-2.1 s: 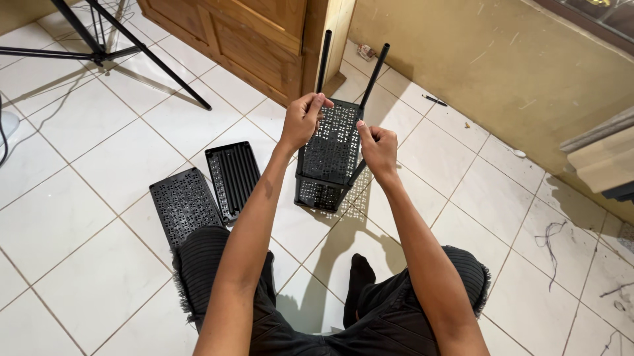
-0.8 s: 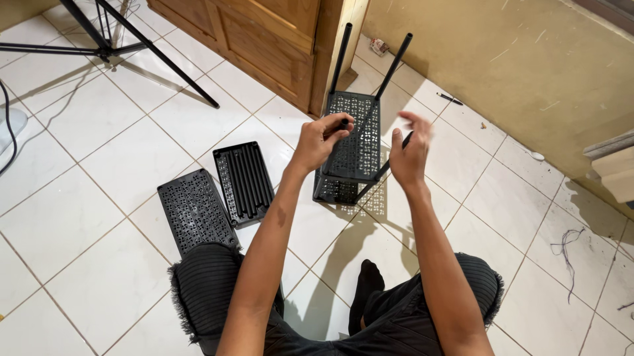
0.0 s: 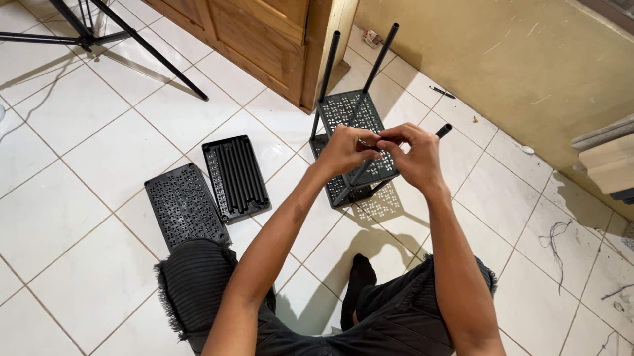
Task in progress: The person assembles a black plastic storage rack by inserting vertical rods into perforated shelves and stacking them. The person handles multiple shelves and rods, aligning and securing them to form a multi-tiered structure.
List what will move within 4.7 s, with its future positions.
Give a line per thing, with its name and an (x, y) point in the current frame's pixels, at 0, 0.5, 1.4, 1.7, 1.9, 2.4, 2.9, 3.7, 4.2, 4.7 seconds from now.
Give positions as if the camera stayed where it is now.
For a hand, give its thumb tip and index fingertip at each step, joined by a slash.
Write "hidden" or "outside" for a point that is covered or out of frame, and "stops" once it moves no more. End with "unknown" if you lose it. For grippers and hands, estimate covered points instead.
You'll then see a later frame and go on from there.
black plastic rack with upright rods: (355, 133) (361, 134) (335, 137) stops
black plastic rod: (365, 164) (381, 159) (396, 151) (397, 155) (394, 153) (394, 153) (398, 150) (394, 155) (397, 152) (405, 144)
left hand: (379, 155)/(383, 143) (369, 181)/(373, 153) (368, 181)/(353, 168) (350, 165)/(346, 144) (349, 163)/(345, 140) (347, 164)/(343, 141) (361, 158)/(356, 136) stops
right hand: (381, 142)/(381, 132) (388, 147)/(391, 136) (410, 132)/(410, 123) (407, 125)/(402, 128) (409, 124)/(403, 133) (415, 116)/(404, 135) (415, 115)/(402, 128) (408, 113)/(407, 138) (400, 108)/(398, 130) (397, 104)/(401, 129)

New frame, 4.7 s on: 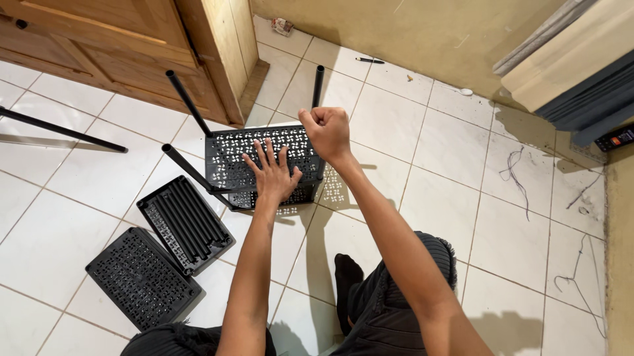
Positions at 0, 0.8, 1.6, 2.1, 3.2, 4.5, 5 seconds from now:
right hand: (302, 109)/(316, 134) (307, 112)/(317, 139) (319, 127)/(317, 138) (315, 125)/(319, 146) (317, 117)/(317, 144) (317, 112)/(318, 141) (314, 119)/(320, 142)

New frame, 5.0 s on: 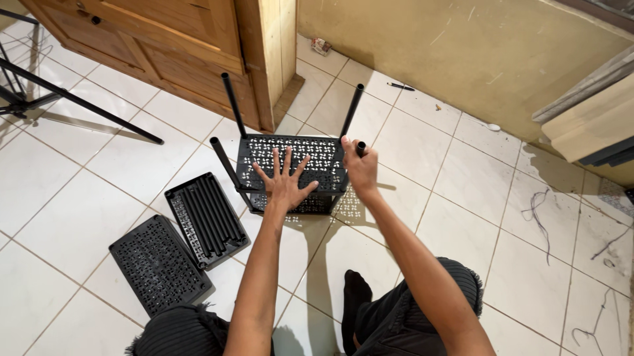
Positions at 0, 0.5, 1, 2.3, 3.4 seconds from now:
right hand: (346, 137)/(350, 160) (346, 151)/(344, 177) (331, 157)/(336, 178) (340, 171)/(336, 175) (336, 158)/(339, 178)

